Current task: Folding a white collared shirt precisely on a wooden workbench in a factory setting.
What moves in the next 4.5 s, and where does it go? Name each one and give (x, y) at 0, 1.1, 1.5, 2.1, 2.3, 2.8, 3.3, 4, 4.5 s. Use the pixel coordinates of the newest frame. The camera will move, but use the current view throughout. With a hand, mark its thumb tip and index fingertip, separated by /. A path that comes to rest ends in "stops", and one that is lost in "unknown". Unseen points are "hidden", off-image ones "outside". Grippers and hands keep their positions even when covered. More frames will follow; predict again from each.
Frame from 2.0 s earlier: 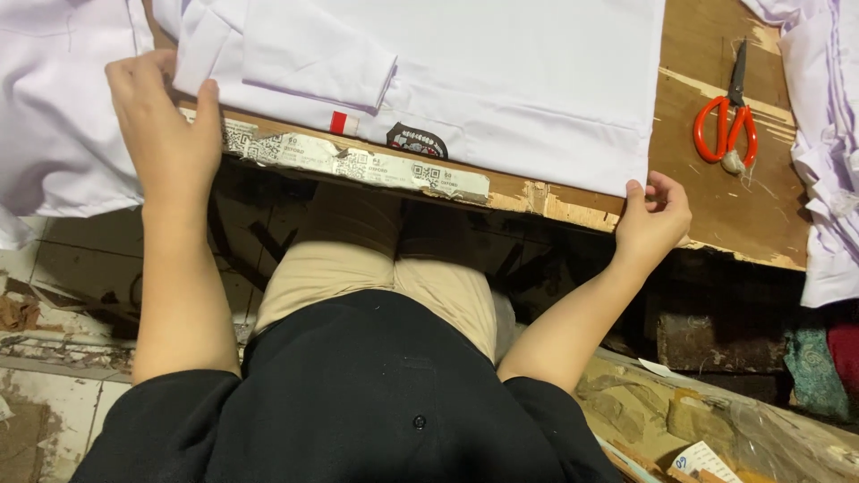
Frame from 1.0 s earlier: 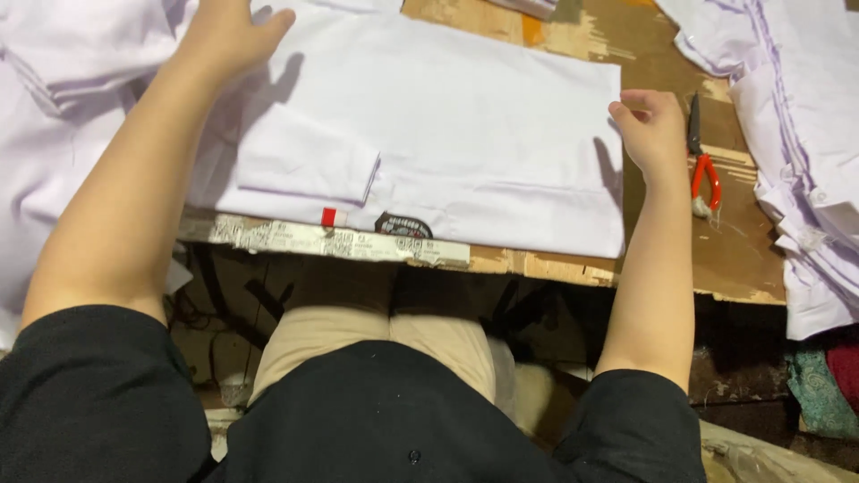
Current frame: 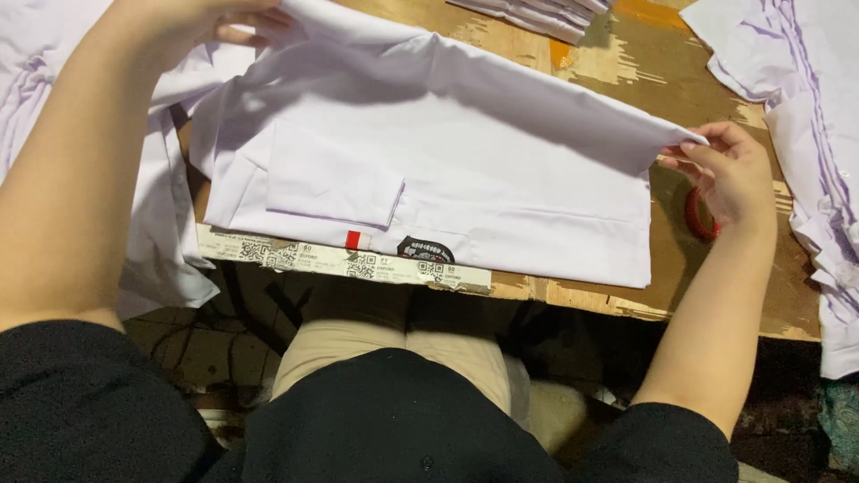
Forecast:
white collared shirt with black badge: (429, 154) (438, 186) (440, 187) (440, 185) (437, 181) (434, 175) (443, 177) (446, 174) (447, 170)
left hand: (279, 4)/(297, 6) (264, 70)/(243, 88) (261, 70)/(233, 100) (260, 73)/(240, 86) (260, 73)/(237, 76) (263, 49)/(256, 47) (266, 50)/(251, 33) (277, 60)/(264, 22) (262, 57)/(262, 20)
right hand: (681, 150)/(693, 141) (640, 166)/(647, 181) (644, 165)/(649, 183) (646, 166)/(649, 179) (647, 165)/(647, 176) (646, 164)/(650, 177) (651, 161)/(646, 172) (646, 165)/(653, 172) (651, 163)/(655, 171)

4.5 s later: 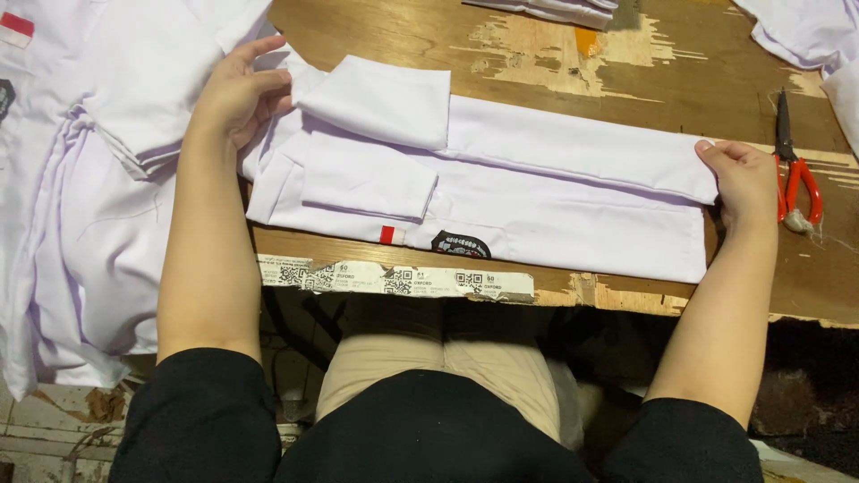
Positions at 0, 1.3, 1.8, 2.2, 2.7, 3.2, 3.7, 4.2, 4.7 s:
left hand: (287, 78)/(284, 41) (270, 72)/(279, 62) (307, 101)/(320, 87) (304, 107)/(317, 90) (337, 101)/(325, 87) (324, 138)/(332, 75) (308, 74)/(303, 71) (309, 70)/(297, 93) (295, 64)/(291, 81)
right hand: (698, 144)/(703, 151) (707, 141)/(709, 166) (701, 148)/(712, 173) (704, 147)/(715, 157) (496, 130)/(496, 127) (439, 154)/(436, 139) (517, 105)/(506, 106) (702, 116)/(708, 158) (701, 103)/(708, 147)

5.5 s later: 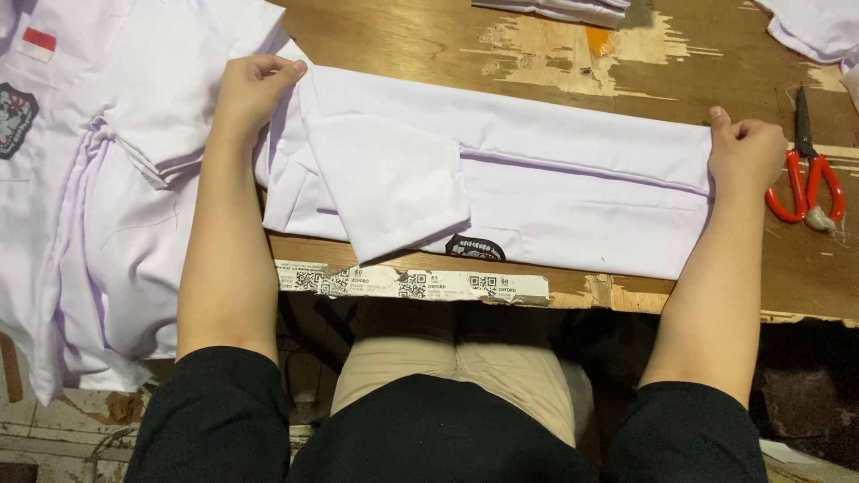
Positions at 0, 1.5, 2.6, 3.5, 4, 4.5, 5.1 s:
left hand: (304, 65)/(301, 76) (265, 56)/(286, 50) (303, 76)/(305, 72) (298, 76)/(315, 77) (283, 63)/(297, 42) (357, 173)/(387, 136) (355, 140)/(357, 128)
right hand: (716, 108)/(723, 150) (713, 98)/(712, 105) (442, 201)/(433, 196) (476, 216)/(419, 212) (473, 218)/(423, 210) (454, 141)/(449, 146) (460, 153)/(468, 122)

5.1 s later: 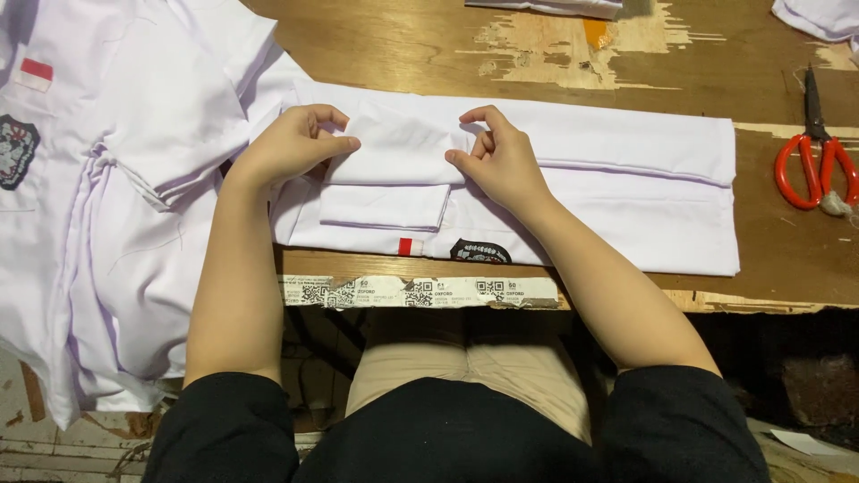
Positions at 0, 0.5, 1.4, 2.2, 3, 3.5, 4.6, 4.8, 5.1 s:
white collared shirt with black badge: (497, 181) (496, 175) (485, 180) (484, 180) (477, 120) (470, 128) (428, 157) (425, 157) (420, 166)
left hand: (350, 150)/(352, 138) (416, 142)/(420, 105) (345, 111)/(326, 83) (282, 172)/(265, 164) (400, 39)/outside (545, 301)/(582, 265) (415, 343)/(436, 331) (419, 351)/(434, 333) (409, 372)/(427, 349)
right hand: (457, 156)/(464, 125) (421, 172)/(419, 132) (449, 155)/(484, 123) (575, 126)/(627, 94) (681, 231)/(706, 198) (665, 193)/(669, 172) (552, 313)/(509, 285) (540, 312)/(508, 287) (529, 344)/(516, 324)

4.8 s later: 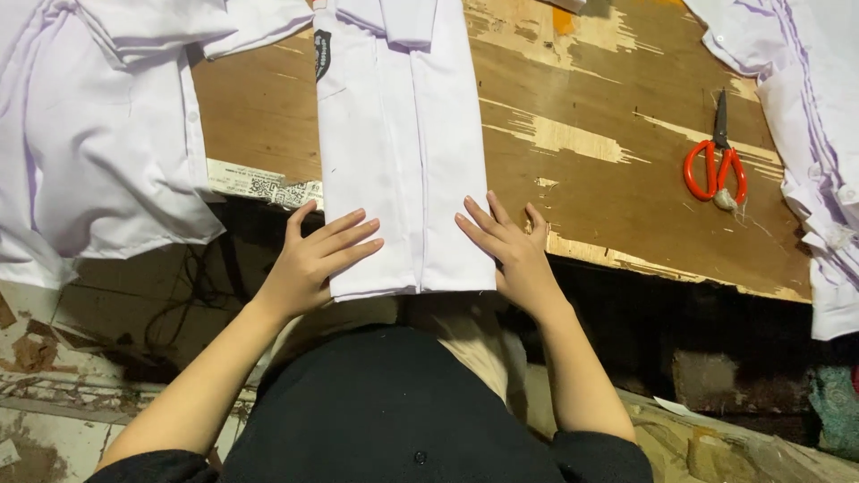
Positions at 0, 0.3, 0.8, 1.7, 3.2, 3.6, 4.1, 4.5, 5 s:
white collared shirt with black badge: (400, 78) (394, 80) (393, 79) (396, 95) (396, 80) (390, 79) stops
left hand: (363, 262)/(380, 246) (350, 281)/(372, 256) (350, 177)/(339, 183) (375, 267)/(391, 261) (415, 186)/(394, 163) (413, 190)/(402, 172) (415, 189)/(400, 170) (419, 188)/(396, 184) (418, 182)/(400, 176)
right hand: (480, 253)/(455, 221) (466, 271)/(456, 249) (460, 178)/(470, 174) (465, 267)/(456, 243) (426, 140)/(445, 165) (422, 123)/(426, 170) (428, 138)/(417, 145) (426, 135)/(420, 145) (432, 123)/(415, 152)

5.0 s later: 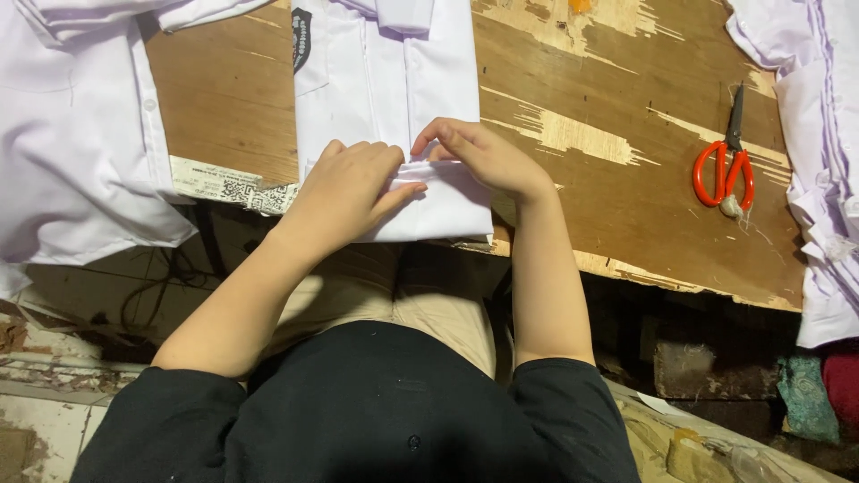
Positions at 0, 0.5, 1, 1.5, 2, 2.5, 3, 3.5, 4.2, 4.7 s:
white collared shirt with black badge: (385, 67) (386, 68) (385, 72) (389, 81) stops
left hand: (419, 187)/(398, 177) (395, 170)/(378, 152) (372, 155)/(343, 155) (447, 230)/(439, 179) (445, 218)/(449, 168) (449, 228)/(451, 171) (360, 263)/(364, 223) (358, 245)/(368, 209) (343, 241)/(358, 210) (345, 242)/(360, 207)
right hand: (437, 124)/(415, 151) (444, 126)/(451, 145) (437, 123)/(465, 159) (432, 116)/(469, 140) (465, 137)/(472, 147) (441, 115)/(443, 124) (614, 177)/(608, 171) (456, 124)/(448, 123) (579, 123)/(574, 125) (402, 161)/(403, 119)

